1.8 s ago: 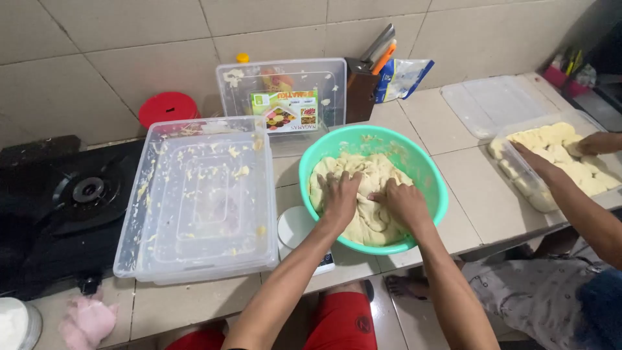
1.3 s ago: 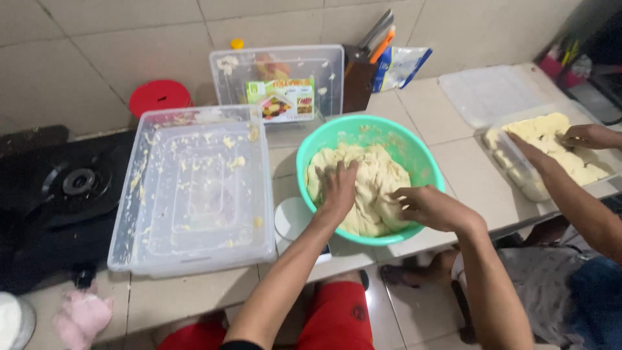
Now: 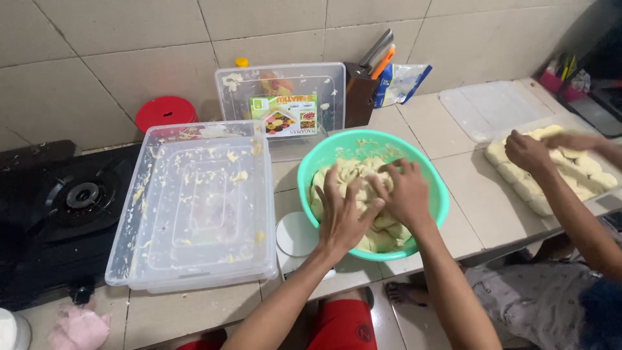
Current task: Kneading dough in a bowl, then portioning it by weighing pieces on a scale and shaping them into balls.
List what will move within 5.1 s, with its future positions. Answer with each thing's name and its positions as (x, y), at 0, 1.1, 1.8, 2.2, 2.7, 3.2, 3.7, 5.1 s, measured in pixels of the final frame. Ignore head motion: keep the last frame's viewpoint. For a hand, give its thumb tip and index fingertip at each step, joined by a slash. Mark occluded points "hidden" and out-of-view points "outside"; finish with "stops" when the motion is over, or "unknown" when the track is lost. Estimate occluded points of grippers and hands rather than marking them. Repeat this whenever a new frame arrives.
green plastic bowl: (373, 192) (386, 182) (384, 181) (384, 187) stops
large mass of dough: (363, 202) (375, 193) (378, 191) (369, 197) stops
left hand: (381, 201)/(359, 180) (325, 166)/(332, 158) (334, 162)/(339, 158) (343, 161)/(341, 162) (325, 285)/(319, 271) (335, 295)/(315, 262) (339, 290)/(313, 259) (338, 306)/(330, 285)
right hand: (372, 177)/(381, 173) (360, 184)/(367, 152) (363, 188)/(376, 183) (363, 179)/(373, 179) (350, 190)/(367, 179) (350, 191)/(367, 179) (350, 191)/(367, 178) (361, 182)/(377, 187)

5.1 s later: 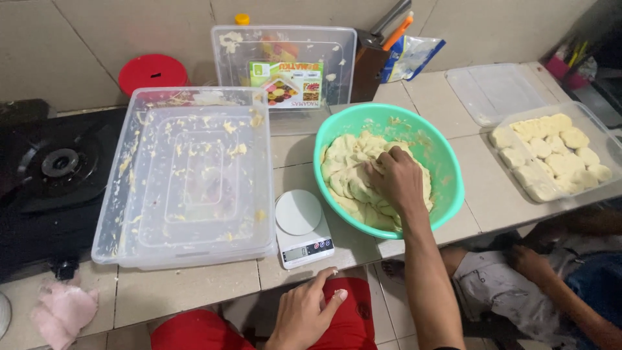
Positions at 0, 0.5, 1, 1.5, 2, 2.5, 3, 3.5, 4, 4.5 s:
green plastic bowl: (389, 169) (389, 169) (389, 169) (389, 169) (389, 169) (389, 169) (389, 169) (389, 174) (393, 147) (393, 147)
large mass of dough: (374, 180) (374, 181) (377, 179) (383, 191) (376, 158) stops
small dough ball: hidden hidden hidden (402, 179) (528, 91) (303, 266) (311, 275) (329, 268) (330, 263) (301, 207)
left hand: (342, 291)/(332, 270) (309, 280)/(305, 253) (325, 266)/(323, 240) (386, 261)/(382, 234) (396, 249)/(378, 218) (302, 253)/(310, 240) (289, 249)/(311, 263) (316, 262)/(328, 253) (310, 257)/(306, 238) (263, 284)/(288, 282)
right hand: (368, 165)/(385, 171) (375, 170)/(397, 126) (385, 189)/(373, 175) (398, 179)/(397, 168) (504, 145)/(508, 60) (302, 280)/(305, 255) (321, 258)/(325, 219) (326, 234)/(336, 197) (318, 275)/(312, 251) (293, 222)/(298, 197)

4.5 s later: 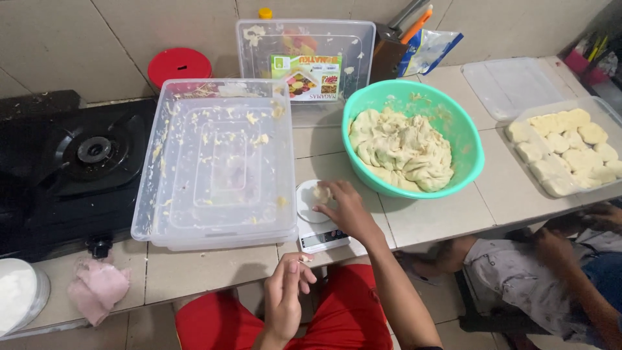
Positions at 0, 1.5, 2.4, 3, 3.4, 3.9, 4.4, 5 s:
left hand: (291, 263)/(313, 263) (323, 172)/(317, 173) (319, 170)/(315, 173) (320, 171)/(315, 175) stops
right hand: (314, 209)/(319, 186) (425, 135)/(426, 128) (321, 201)/(317, 194) (395, 140)/(410, 120) (409, 143)/(423, 120) (418, 152)/(416, 149) (355, 202)/(349, 188) (315, 201)/(315, 190)

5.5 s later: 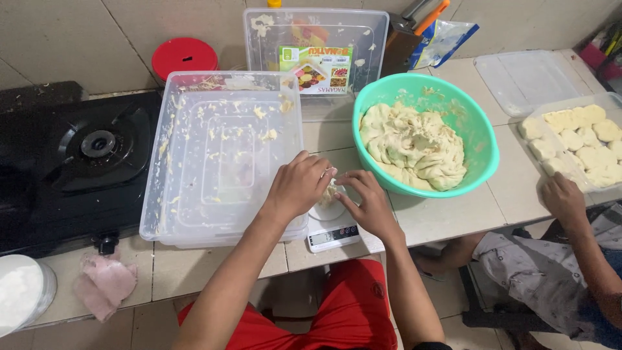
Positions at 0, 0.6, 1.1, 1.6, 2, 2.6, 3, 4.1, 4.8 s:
small dough ball: (329, 193) (325, 197) (339, 191) (312, 217) (310, 267) (271, 269) (253, 252) (211, 180) (224, 184)
left hand: (332, 171)/(327, 174) (332, 171)/(326, 173) (333, 164)/(327, 164) (295, 175)/(315, 156) (293, 249)/(317, 221) (258, 236)/(287, 222) (263, 238)/(270, 218) (223, 165)/(222, 163) (232, 164)/(238, 183)
right hand: (336, 195)/(334, 184) (315, 210)/(323, 187) (337, 183)/(330, 171) (320, 253)/(308, 175) (350, 288)/(311, 254) (323, 328)/(294, 264) (282, 260)/(248, 209) (274, 111)/(281, 110) (265, 116)/(267, 102)

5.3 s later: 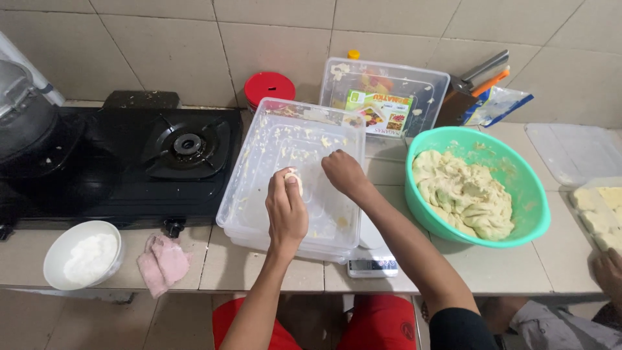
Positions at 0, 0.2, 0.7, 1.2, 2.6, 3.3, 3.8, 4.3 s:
small dough ball: (294, 183) (291, 179) (297, 180) (297, 180) (298, 191) (296, 194) (301, 183) (307, 194)
left hand: (288, 178)/(292, 169) (292, 179)/(296, 171) (299, 181)/(303, 176) (299, 180)/(302, 175) (316, 181)/(299, 173) (306, 178)/(298, 175) (321, 189)/(296, 169) (322, 187)/(314, 191)
right hand: (333, 168)/(333, 170) (333, 166)/(332, 166) (325, 163)/(332, 155) (329, 168)/(329, 168) (502, 190)/(499, 190) (452, 188)/(452, 192) (422, 179)/(427, 191) (305, 217)/(306, 180)

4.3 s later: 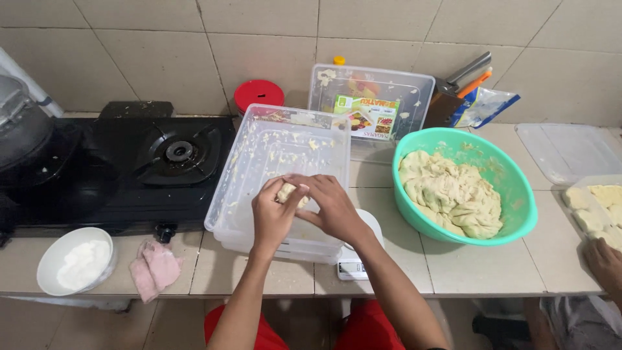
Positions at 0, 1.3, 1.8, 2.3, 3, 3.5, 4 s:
small dough ball: (291, 193) (316, 183) (333, 179) (342, 180) (279, 190) (312, 209) (302, 203)
left hand: (305, 186)/(298, 191) (294, 187)/(308, 182) (324, 200)/(320, 180) (319, 193)/(304, 168) (280, 169)/(295, 176) (275, 182)/(312, 169) (274, 184)/(311, 185)
right hand: (288, 216)/(288, 180) (302, 180)/(303, 173) (322, 175)/(322, 169) (348, 164)/(332, 164) (317, 210)/(301, 159) (335, 215)/(309, 214) (324, 219)/(305, 186)

